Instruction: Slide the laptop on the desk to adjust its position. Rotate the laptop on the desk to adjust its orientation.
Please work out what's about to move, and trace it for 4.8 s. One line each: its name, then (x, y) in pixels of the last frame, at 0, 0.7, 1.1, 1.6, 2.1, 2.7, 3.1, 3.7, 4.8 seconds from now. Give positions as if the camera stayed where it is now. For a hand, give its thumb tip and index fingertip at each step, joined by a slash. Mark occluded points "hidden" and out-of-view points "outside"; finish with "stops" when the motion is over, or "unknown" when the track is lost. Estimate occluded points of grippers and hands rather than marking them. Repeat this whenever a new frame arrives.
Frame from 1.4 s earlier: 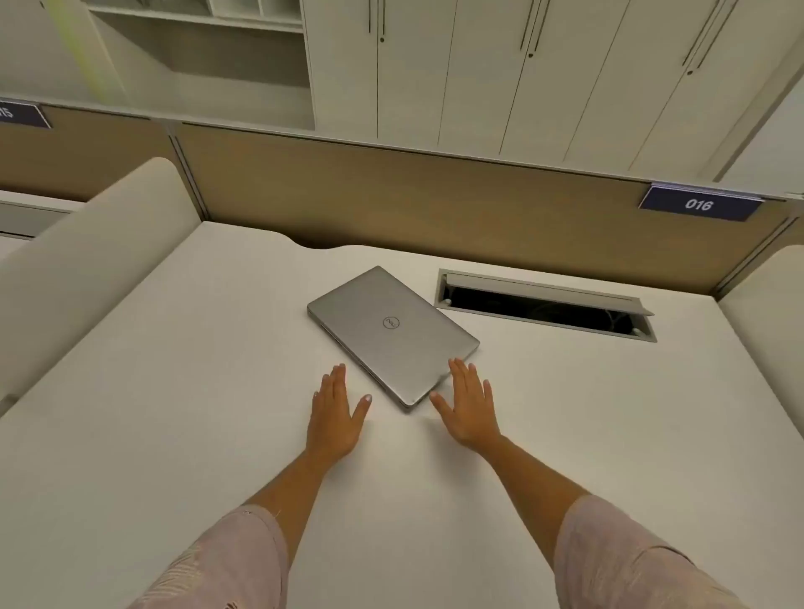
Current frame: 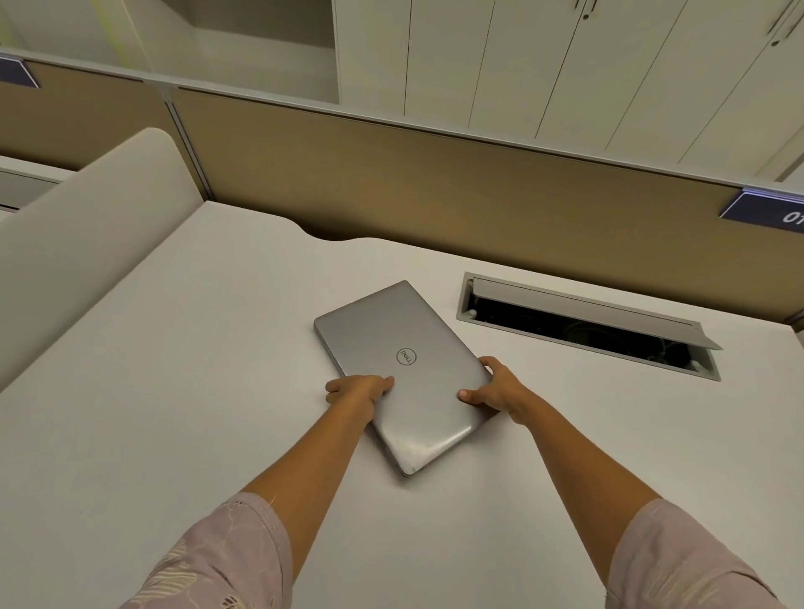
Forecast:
silver Dell laptop: (406, 362) (421, 446) (435, 479) (438, 488) (439, 490) (438, 484) (438, 479) (444, 467) (441, 466)
left hand: (390, 374)/(341, 392) (398, 454)/(344, 449) (406, 472)/(352, 448) (418, 486)/(362, 459) (429, 535)/(386, 460) outside/(404, 503) outside/(406, 493) (362, 569)/(402, 468) (340, 492)/(301, 467)
right hand: (457, 396)/(476, 366) (471, 502)/(500, 467) (466, 552)/(503, 530) (464, 559)/(512, 534) (493, 484)/(515, 451) (450, 432)/(465, 396) (440, 400)/(457, 369) (469, 399)/(494, 374) (497, 416)/(531, 418)

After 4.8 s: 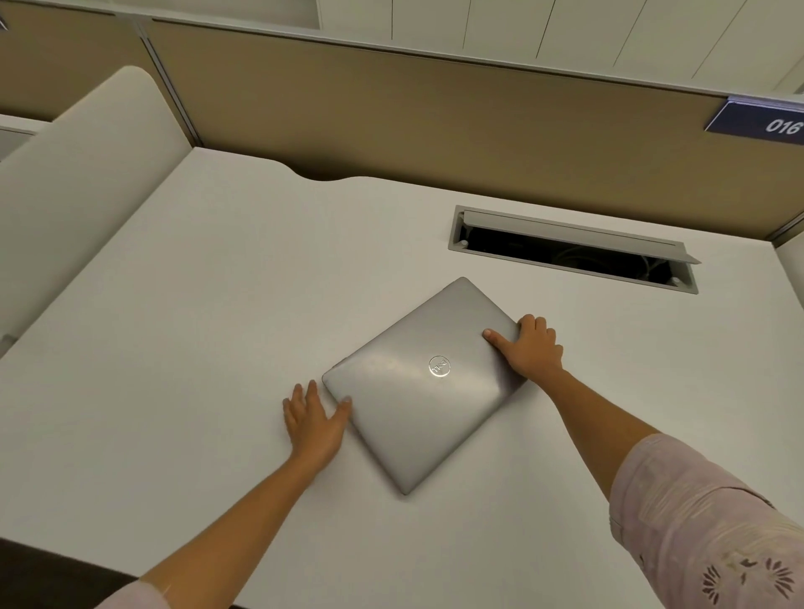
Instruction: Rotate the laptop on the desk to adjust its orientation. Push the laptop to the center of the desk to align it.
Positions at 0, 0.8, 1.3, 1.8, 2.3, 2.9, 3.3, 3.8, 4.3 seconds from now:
silver Dell laptop: (436, 372) (442, 384) (476, 377) (479, 374) (479, 376) (480, 376) (480, 371) stops
left hand: (346, 397)/(310, 381) (365, 358)/(340, 376) (405, 314)/(378, 320) (418, 306)/(395, 312) (435, 361)/(408, 319) (447, 437)/(453, 387) (445, 431)/(454, 381) (446, 425)/(455, 376) (442, 423)/(448, 383)
right hand: (487, 330)/(519, 333) (497, 343)/(530, 349) (544, 377)/(577, 391) (547, 389)/(578, 402) (540, 394)/(579, 386) (488, 439)/(502, 390) (488, 434)/(502, 387) (488, 429)/(501, 381) (489, 429)/(502, 388)

